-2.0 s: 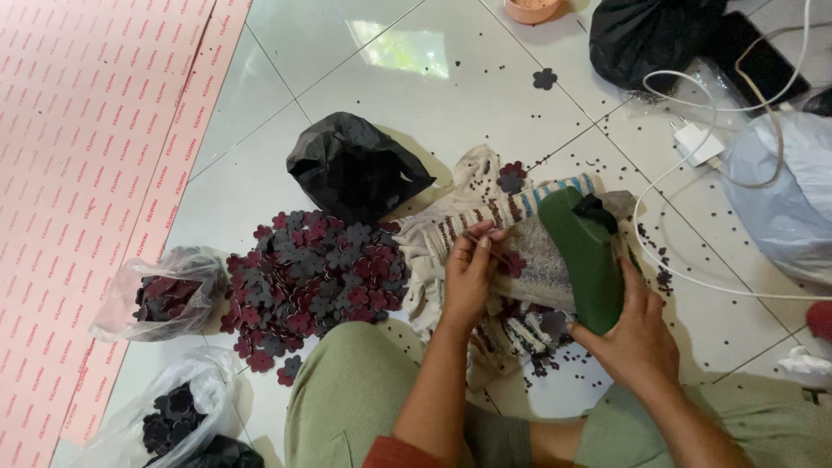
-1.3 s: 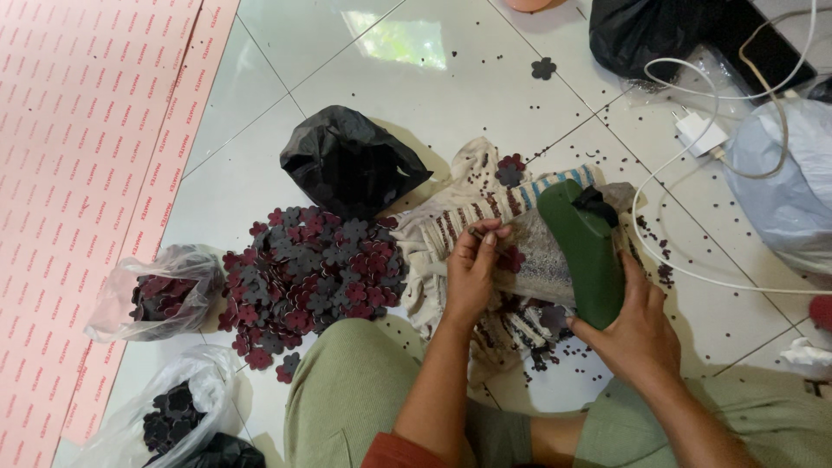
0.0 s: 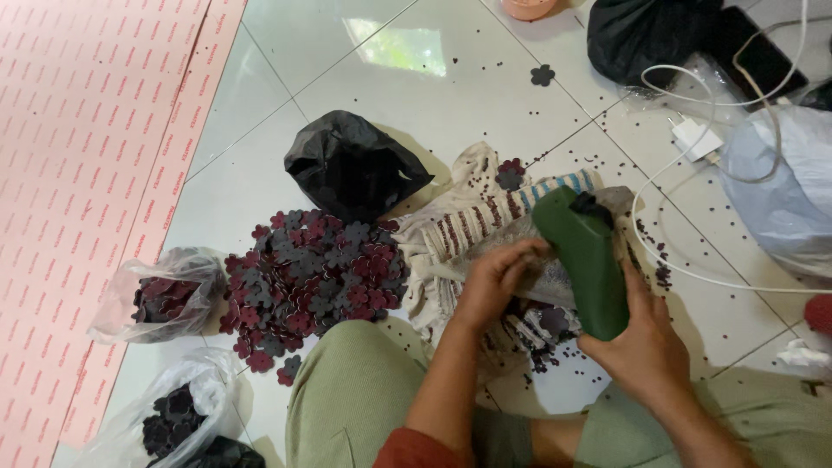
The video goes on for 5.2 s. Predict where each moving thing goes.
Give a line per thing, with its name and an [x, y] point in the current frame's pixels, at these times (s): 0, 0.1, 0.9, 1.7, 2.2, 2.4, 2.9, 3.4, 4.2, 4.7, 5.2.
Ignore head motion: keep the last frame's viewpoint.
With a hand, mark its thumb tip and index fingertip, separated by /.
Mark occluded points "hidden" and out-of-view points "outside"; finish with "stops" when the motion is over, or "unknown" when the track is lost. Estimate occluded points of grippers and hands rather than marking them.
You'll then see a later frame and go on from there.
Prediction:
green shoe last: [586, 260] [576, 263] [573, 264] [727, 274] [573, 271] [746, 258] [581, 271] [570, 262] [594, 291] [600, 268] [588, 270]
thin metal hole punch: [536, 252] [524, 245] [499, 232] [526, 254] [527, 253] [528, 253] [526, 254] [523, 255] hidden hidden [487, 167]
left hand: [526, 260]/[538, 244] [518, 248]/[528, 234] [503, 239]/[512, 222] [524, 258]/[531, 246] [523, 262]/[530, 248] [526, 259]/[536, 247] [526, 256]/[526, 239] [525, 258]/[527, 245] [479, 238]/[474, 229] [412, 242]/[410, 240] [529, 180]/[500, 177]
right hand: [583, 345]/[633, 260] [578, 346]/[623, 260] [576, 346]/[620, 260] [592, 369]/[637, 303] [589, 368]/[630, 258] [613, 370]/[672, 278] [595, 372]/[644, 266] [589, 363]/[629, 270] [593, 373]/[638, 293] [584, 349]/[650, 277] [570, 344]/[635, 272]

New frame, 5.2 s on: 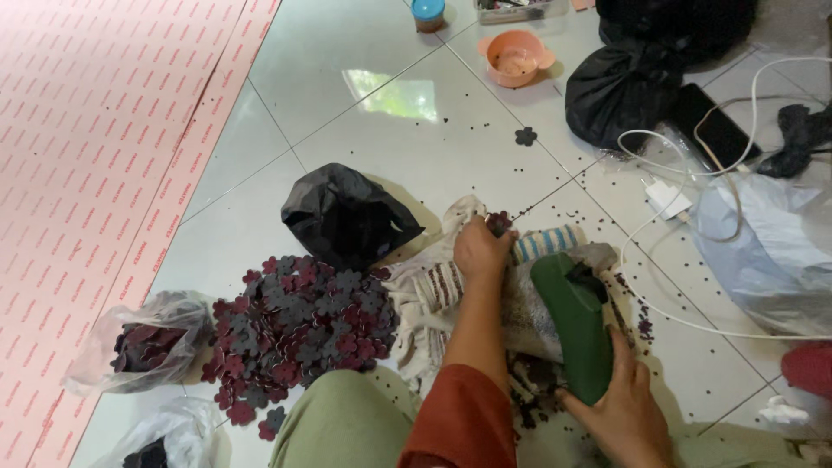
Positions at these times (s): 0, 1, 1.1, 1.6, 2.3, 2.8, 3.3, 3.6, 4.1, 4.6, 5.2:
green shoe last: [575, 321] [574, 313] [574, 315] [577, 314] [574, 314] [735, 400] [565, 338] [705, 365] [624, 326] [577, 342] [570, 360]
thin metal hole punch: [476, 218] [455, 278] [461, 283] [482, 287] [494, 303] [511, 308] [513, 309] [514, 309] [513, 311] [510, 307] [467, 278]
maroon and grey flower cutout: [498, 226] [501, 313] stops
left hand: [516, 232]/[489, 228] [465, 283]/[469, 267] [471, 288]/[474, 266] [487, 291]/[490, 277] [502, 315]/[511, 303] [515, 318]/[520, 300] [511, 321]/[515, 303] [513, 319]/[517, 304] [513, 317]/[516, 302] [509, 313]/[512, 298] [474, 296]/[473, 289]
right hand: [560, 397]/[620, 324] [562, 391]/[619, 321] [562, 388]/[620, 319] [564, 390]/[621, 321] [554, 394]/[621, 320] [592, 438]/[665, 342] [569, 438]/[616, 328] [569, 414]/[617, 353] [598, 452]/[634, 373] [568, 436]/[631, 350] [575, 449]/[617, 357]

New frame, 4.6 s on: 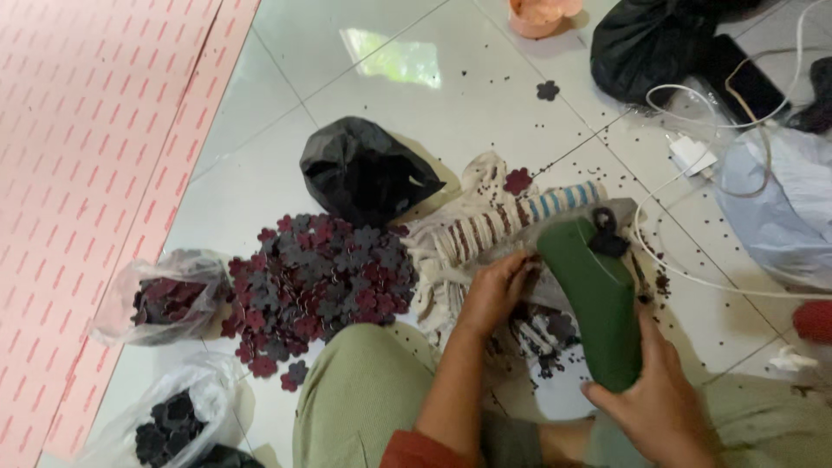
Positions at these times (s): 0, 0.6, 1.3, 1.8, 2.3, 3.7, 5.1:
green shoe last: [595, 296] [587, 314] [586, 286] [583, 285] [585, 279] [586, 276] [561, 284]
thin metal hole punch: [529, 264] [486, 235] [438, 203] [499, 180] [487, 234] [496, 248] hidden
maroon and grey flower cutout: [517, 181] [517, 181] [517, 181] [515, 183] [509, 252] [519, 270] hidden
left hand: [527, 269]/[531, 255] [492, 254]/[491, 248] [446, 210]/[434, 198] [520, 189]/[498, 182] [506, 245]/[493, 238] [499, 245]/[502, 239] [524, 278]/[529, 265]
right hand: [584, 384]/[650, 303] [590, 397]/[633, 312] [576, 362]/[634, 295] [568, 352]/[627, 285] [569, 347]/[630, 277] [572, 350]/[631, 278] [571, 366]/[613, 278]

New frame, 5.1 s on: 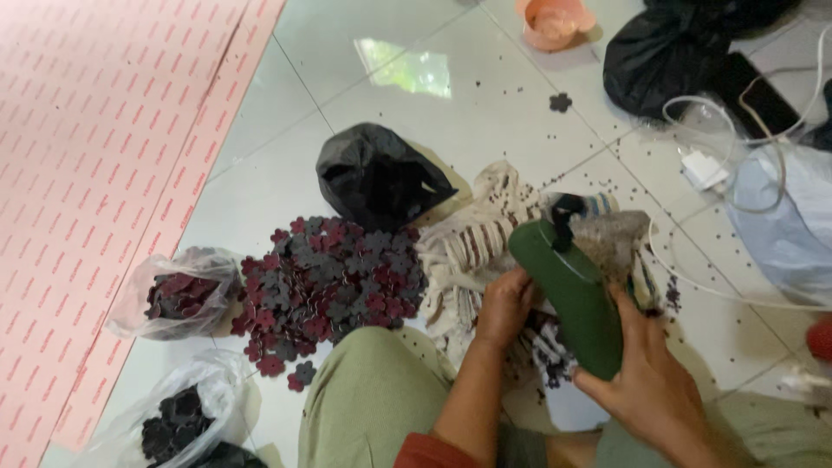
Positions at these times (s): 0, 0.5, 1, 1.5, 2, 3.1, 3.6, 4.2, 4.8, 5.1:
green shoe last: [569, 294] [754, 335] [650, 279] [599, 304] [590, 326] [604, 287] [608, 284] stops
thin metal hole punch: hidden [540, 270] [541, 274] [536, 269] hidden [434, 262] [516, 213] [494, 255] [498, 262] [502, 263]
maroon and grey flower cutout: [526, 229] [526, 229] [526, 229] [526, 229] [526, 229] [526, 229] [522, 220] [525, 278] stops
left hand: [532, 286]/[537, 274] [543, 277]/[546, 267] [543, 277]/[546, 264] [537, 273]/[537, 260] [515, 253]/[526, 252] [442, 264]/[429, 254] [525, 227]/[513, 220] [502, 256]/[499, 255] [509, 262]/[504, 258] [511, 266]/[509, 261]
right hand: [578, 376]/[622, 289] [606, 369]/[646, 324] [622, 392]/[668, 316] [591, 381]/[650, 307] [593, 397]/[632, 311] [592, 361]/[651, 297] stops

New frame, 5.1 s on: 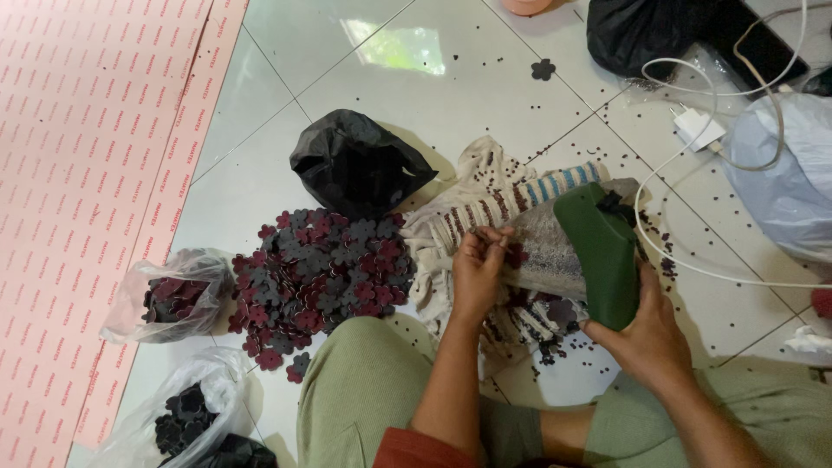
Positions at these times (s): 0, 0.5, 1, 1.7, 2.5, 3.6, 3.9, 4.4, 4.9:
green shoe last: [599, 252] [596, 255] [746, 247] [723, 225] [744, 243] [587, 253] [591, 247] [594, 241] [581, 222]
thin metal hole punch: [491, 242] [505, 244] [518, 246] [525, 248] [525, 246] [516, 247] [465, 236] [363, 259] [408, 253]
left hand: [501, 245]/[499, 240] [514, 251]/[518, 243] [522, 252]/[518, 247] [527, 251]/[522, 246] [527, 252]/[524, 241] [525, 256]/[515, 243] [480, 238]/[464, 241] [366, 257]/[373, 255] [408, 257]/[410, 251]
right hand: [587, 330]/[648, 264] [574, 330]/[646, 259] [606, 357]/[644, 307] [605, 371]/[648, 292] [583, 331]/[622, 268] [584, 325]/[639, 252] [583, 313]/[639, 243] [583, 311]/[649, 238] [456, 225]/[447, 205]

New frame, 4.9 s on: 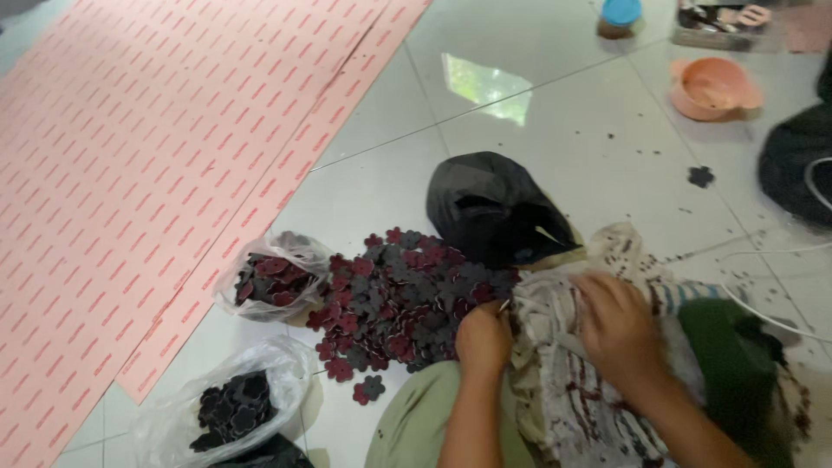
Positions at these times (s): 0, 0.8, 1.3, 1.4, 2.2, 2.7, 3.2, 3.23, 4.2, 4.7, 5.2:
green shoe last: [731, 364] [731, 364] [731, 364] [731, 364] [704, 360] [700, 362] [700, 362] [699, 362] [715, 377] [680, 377] [676, 367]
thin metal hole punch: [503, 307] [517, 301] [510, 291] [520, 297] [594, 328] [597, 330] [622, 342] [622, 341] hidden hidden hidden
maroon and grey flower cutout: hidden [546, 247] [628, 337] [639, 343] [630, 357] [630, 357] [630, 357] [630, 357] hidden hidden hidden
left hand: [504, 312]/[504, 305] [521, 305]/[515, 311] [516, 300]/[517, 288] [526, 301]/[527, 292] [600, 331]/[597, 322] [608, 336]/[604, 327] [628, 355]/[632, 343] [628, 356]/[633, 342] [636, 359]/[636, 344] [631, 362]/[630, 351] [632, 360]/[628, 352]
right hand: [585, 305]/[581, 282] [536, 260]/[544, 236] [638, 347]/[634, 328] [651, 358]/[649, 339] [686, 408]/[763, 378] [684, 411]/[759, 380] [670, 435]/[763, 378] [671, 434]/[763, 377] outside/[800, 399] outside/[744, 388] [681, 450]/[741, 381]

